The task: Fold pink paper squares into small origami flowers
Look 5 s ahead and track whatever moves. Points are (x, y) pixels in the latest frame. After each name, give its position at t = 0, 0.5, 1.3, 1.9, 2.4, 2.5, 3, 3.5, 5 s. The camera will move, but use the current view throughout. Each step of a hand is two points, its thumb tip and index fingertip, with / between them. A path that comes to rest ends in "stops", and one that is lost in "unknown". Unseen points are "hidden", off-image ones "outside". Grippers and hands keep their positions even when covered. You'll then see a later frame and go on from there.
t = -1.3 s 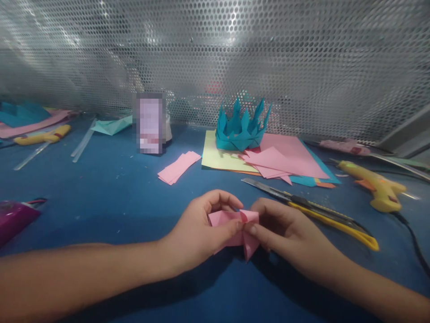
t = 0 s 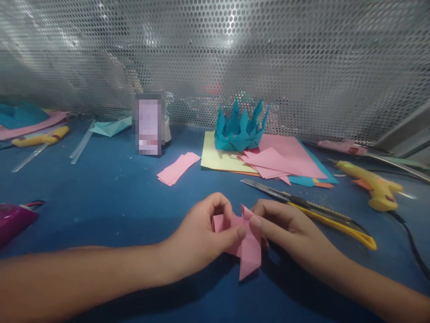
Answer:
folded pink origami paper: (243, 240) (246, 245) (249, 247) (252, 252) (250, 251) (250, 251) (251, 252) (253, 252) (247, 241)
left hand: (249, 228)/(228, 222) (244, 238)/(235, 236) (235, 239)/(244, 240) (250, 244)/(260, 246) (241, 245)/(255, 248) (240, 245)/(255, 249) (241, 243)/(257, 248) (246, 244)/(266, 245) (257, 213)/(240, 212)
right hand: (246, 215)/(259, 235) (244, 221)/(250, 231) (246, 221)/(253, 233) (246, 220)/(256, 235) (246, 226)/(257, 236) (247, 227)/(259, 233) (249, 222)/(253, 232) (252, 227)/(259, 229) (252, 217)/(261, 224)

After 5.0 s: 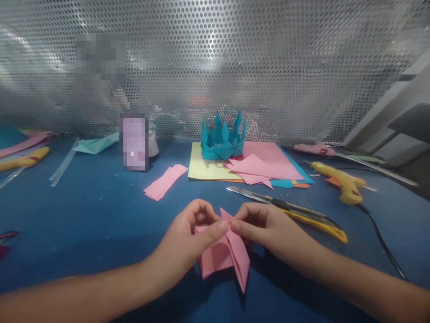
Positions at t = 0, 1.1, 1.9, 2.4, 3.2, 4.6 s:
folded pink origami paper: (223, 249) (221, 246) (223, 247) (221, 247) (222, 259) (229, 227)
left hand: (229, 221)/(217, 222) (222, 215)/(221, 217) (218, 219)/(215, 217) (226, 220)/(216, 225) (234, 237)/(221, 226) (223, 218)/(229, 214)
right hand: (227, 225)/(238, 231) (224, 230)/(239, 234) (224, 230)/(236, 235) (224, 233)/(237, 242) (229, 233)/(236, 241) (246, 233)/(233, 221)

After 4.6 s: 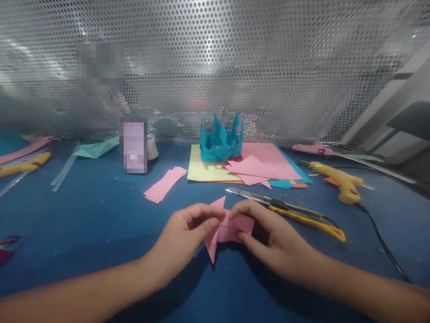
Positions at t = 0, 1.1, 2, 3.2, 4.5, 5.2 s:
folded pink origami paper: (226, 227) (223, 236) (226, 239) (224, 240) (224, 242) (225, 247)
left hand: (221, 219)/(227, 214) (222, 223)/(221, 210) (224, 232)/(224, 223) (224, 230)/(215, 213) (223, 230)/(222, 226) (223, 238)/(221, 227)
right hand: (244, 233)/(230, 221) (241, 230)/(226, 230) (230, 224)/(233, 227) (235, 231)/(231, 226) (232, 227)/(234, 234) (235, 235)/(232, 236)

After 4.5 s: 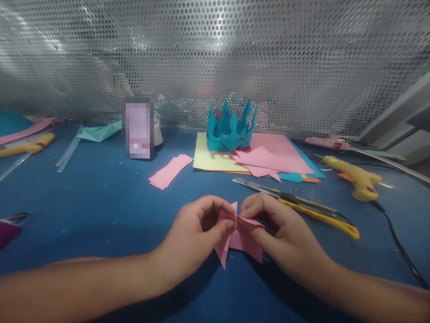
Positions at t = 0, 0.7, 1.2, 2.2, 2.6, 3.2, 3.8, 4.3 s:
folded pink origami paper: (236, 233) (238, 239) (234, 233) (223, 212) (222, 211) (226, 204) (227, 208) (228, 210)
left hand: (235, 221)/(234, 217) (235, 229)/(233, 217) (232, 226)/(220, 209) (220, 198)/(205, 187) (218, 198)/(205, 187) (229, 206)/(215, 190) (230, 205)/(221, 197) (234, 209)/(227, 202)
right hand: (246, 218)/(248, 225) (248, 226)/(246, 227) (251, 225)/(242, 211) (241, 224)/(242, 212) (243, 214)/(243, 210) (247, 215)/(243, 213) (250, 220)/(244, 229) (246, 224)/(240, 237)

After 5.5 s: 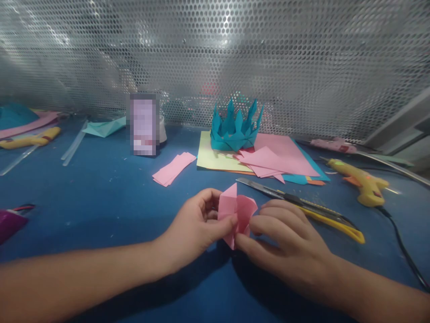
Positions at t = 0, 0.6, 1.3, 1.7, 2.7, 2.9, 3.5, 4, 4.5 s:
left hand: (244, 216)/(233, 204) (241, 213)/(230, 202) (238, 215)/(231, 200) (237, 214)/(231, 200) (241, 214)/(231, 199) (240, 226)/(232, 201) (239, 222)/(231, 207) (245, 219)/(234, 205) (239, 216)/(231, 203)
right hand: (249, 233)/(238, 241) (247, 225)/(245, 229) (250, 229)/(245, 231) (245, 228)/(245, 232) (249, 226)/(250, 231) (250, 228)/(252, 233) (246, 231)/(250, 238) (250, 235)/(247, 236) (252, 230)/(251, 234)

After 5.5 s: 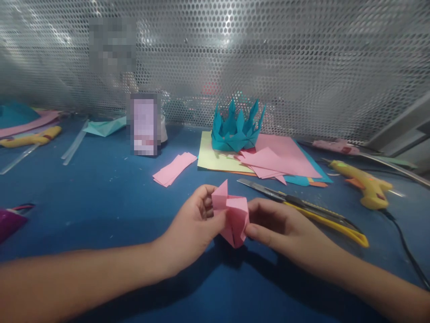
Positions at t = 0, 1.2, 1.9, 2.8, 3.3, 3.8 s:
folded pink origami paper: (231, 214) (234, 231) (242, 220) (246, 221) (238, 224) (241, 226)
left hand: (235, 210)/(229, 198) (252, 226)/(244, 224) (238, 207)/(228, 209) (224, 225)/(239, 237) (204, 238)/(234, 251) (203, 234)/(225, 246)
right hand: (242, 229)/(242, 227) (236, 241)/(245, 250) (240, 235)/(254, 238) (263, 213)/(243, 218) (265, 246)/(249, 247) (278, 243)/(266, 247)

